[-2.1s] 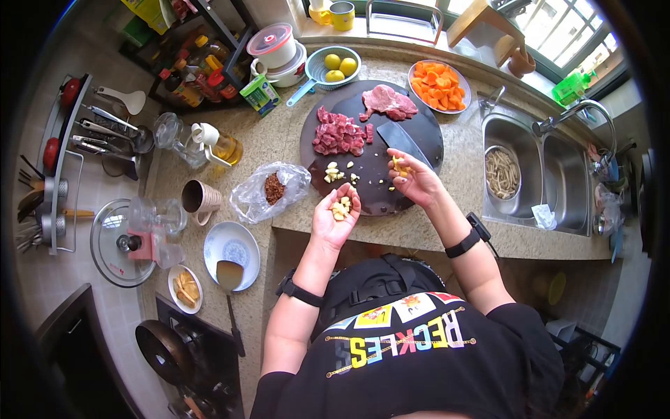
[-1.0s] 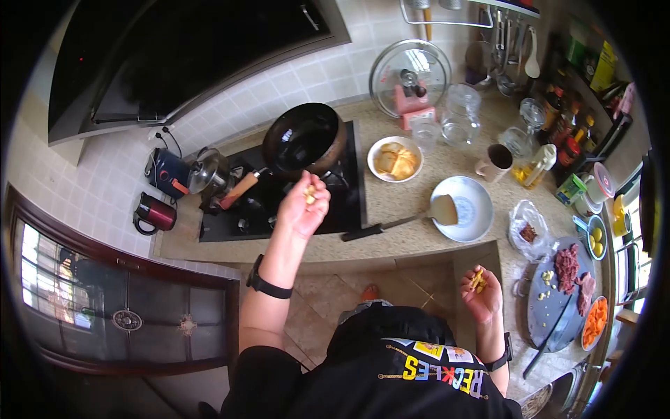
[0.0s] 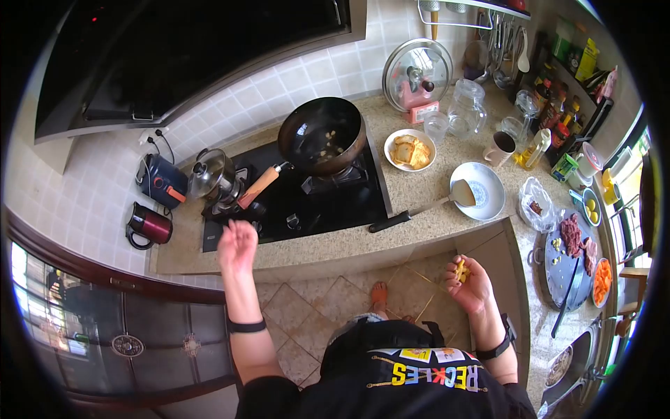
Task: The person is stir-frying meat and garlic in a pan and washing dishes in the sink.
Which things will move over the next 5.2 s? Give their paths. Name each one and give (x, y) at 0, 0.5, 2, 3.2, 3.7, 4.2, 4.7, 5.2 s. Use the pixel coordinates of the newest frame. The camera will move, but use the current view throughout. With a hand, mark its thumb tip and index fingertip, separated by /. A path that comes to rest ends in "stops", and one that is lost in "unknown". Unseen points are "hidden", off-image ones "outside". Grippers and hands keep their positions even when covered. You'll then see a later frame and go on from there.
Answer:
handful of ginger slices: (461, 271) (389, 157) (322, 155) stops
metal spatula with black handle: (424, 208) (424, 208) (424, 208) (427, 210) (432, 216) (453, 154) (358, 136) (338, 136)
left hand: (221, 214)/(231, 206) (250, 245)/(249, 247) (280, 184)/(314, 174) (307, 230)/(314, 227) (310, 236)/(314, 234) (263, 220)/(270, 218) (236, 193)/(246, 198) (233, 188)/(241, 191)
right hand: (466, 252)/(462, 254) (368, 132)/(368, 139) (304, 210)/(304, 199) (383, 220)/(395, 213) (390, 228)/(404, 225) (449, 228)/(460, 204) (390, 152)/(382, 135) (344, 145)/(341, 134)

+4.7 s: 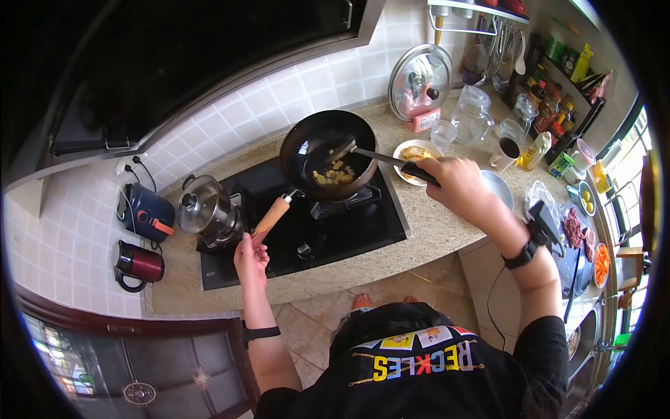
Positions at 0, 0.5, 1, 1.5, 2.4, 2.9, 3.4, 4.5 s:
metal spatula with black handle: (381, 158) (344, 156) (369, 159) (342, 148) (353, 178) hidden hidden hidden
left hand: (244, 232)/(255, 235) (239, 226)/(247, 228) (235, 223)/(244, 225) (231, 226)/(241, 223) (289, 277)/(293, 274) (405, 261)/(407, 256) (548, 263)/(548, 260) (568, 264)/(573, 258)
right hand: (433, 182)/(423, 163) (372, 171)/(365, 158) (407, 165)/(391, 155) (373, 164)/(366, 160) (383, 203)/(377, 185) (484, 252)/(489, 232) (569, 306)/(574, 302) (575, 304)/(582, 295)

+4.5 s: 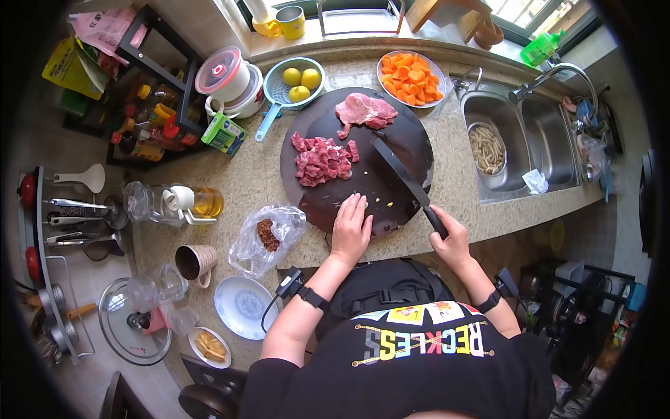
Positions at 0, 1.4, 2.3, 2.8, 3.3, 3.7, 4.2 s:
black cleaver: (401, 176) (426, 173) (393, 174) (369, 207) (393, 176) (390, 174) (364, 161)
small garlic and ginger bits: (385, 203) (382, 197) outside hidden hidden hidden hidden
left hand: (369, 214)/(365, 199) (387, 200)/(386, 198) outside outside (254, 312)/(247, 301) (314, 178)/(305, 167) (340, 144)/(303, 131)
right hand: (437, 230)/(434, 206) (465, 223)/(457, 200) (432, 223)/(421, 203) (409, 266)/(402, 240) (427, 224)/(423, 215) (424, 201)/(416, 201) (394, 188)/(385, 189)

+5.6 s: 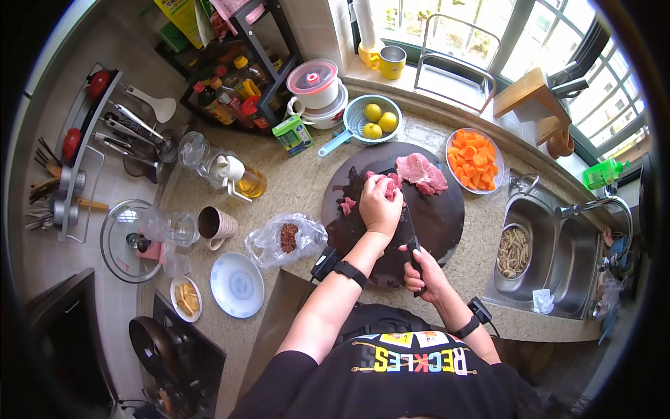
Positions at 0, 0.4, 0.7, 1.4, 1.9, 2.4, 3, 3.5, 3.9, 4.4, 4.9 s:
black cleaver: (404, 222) (413, 242) (371, 272) (176, 402) (144, 404) (131, 385) (150, 387) (428, 307) (455, 263) (435, 228) (422, 219)
pile of diced meat: (387, 185) (385, 182) (345, 190) (177, 318) (153, 346) (153, 354) stops
left hand: (396, 187)/(390, 179) (397, 189)/(388, 180) (351, 199)/(340, 193) (166, 345)/(160, 345) (127, 353)/(134, 348) (136, 406)/(134, 393) (175, 402)/(169, 384) (356, 246)/(350, 233) (393, 195)/(387, 178) (379, 184)/(377, 178) (385, 187)/(386, 186)
right hand: (416, 248)/(403, 247) (422, 253)/(408, 253) (395, 269)/(379, 269) (217, 378)/(213, 378) (152, 376)/(152, 380) (146, 367)/(150, 362) (188, 365)/(188, 364) (433, 317)/(428, 310) (443, 301)/(440, 293) (431, 278)/(428, 271) (425, 271)/(426, 262)

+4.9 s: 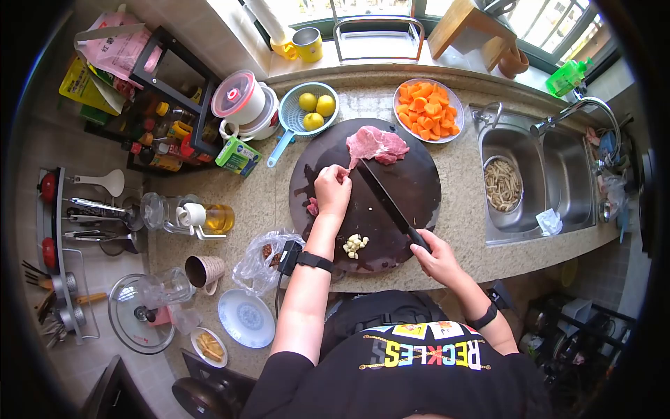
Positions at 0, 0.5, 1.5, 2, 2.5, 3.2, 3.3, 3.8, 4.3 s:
metal spatula with black handle: (216, 417) (216, 417) (216, 417) (216, 417) (216, 417) (216, 417) (216, 417) (214, 418) outside
black cleaver: (385, 199) (357, 179) (379, 206) (349, 208) (352, 213) (348, 269) stops
few small meat pieces: (313, 206) (313, 206) (334, 199) (324, 234) (278, 405) hidden hidden hidden hidden
left hand: (344, 174)/(344, 172) (347, 174)/(344, 174) (338, 199)/(333, 194) (345, 228)/(343, 225) (276, 404)/(270, 404) outside outside outside outside
right hand: (413, 244)/(412, 234) (382, 211)/(386, 200) (408, 243)/(402, 239) (393, 223)/(397, 215) (387, 224)/(387, 203) outside/(294, 416) outside outside outside

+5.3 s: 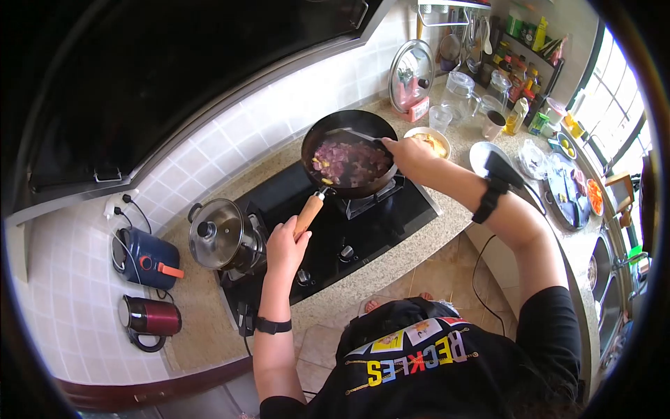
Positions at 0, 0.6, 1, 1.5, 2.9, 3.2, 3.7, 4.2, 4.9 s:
metal spatula with black handle: (364, 137) (400, 155) (384, 121) (376, 147) (384, 128) (377, 134) (388, 156) (372, 145) (376, 124)
left hand: (308, 231)/(296, 214) (307, 231)/(295, 214) (303, 235)/(292, 222) stops
right hand: (402, 156)/(391, 143) (445, 136)/(422, 139) (406, 114)/(411, 95) (404, 147)/(406, 140) (412, 118)/(410, 111) (398, 119)/(404, 109) (420, 146)/(412, 138) (400, 157)/(385, 142) (408, 115)/(410, 110)

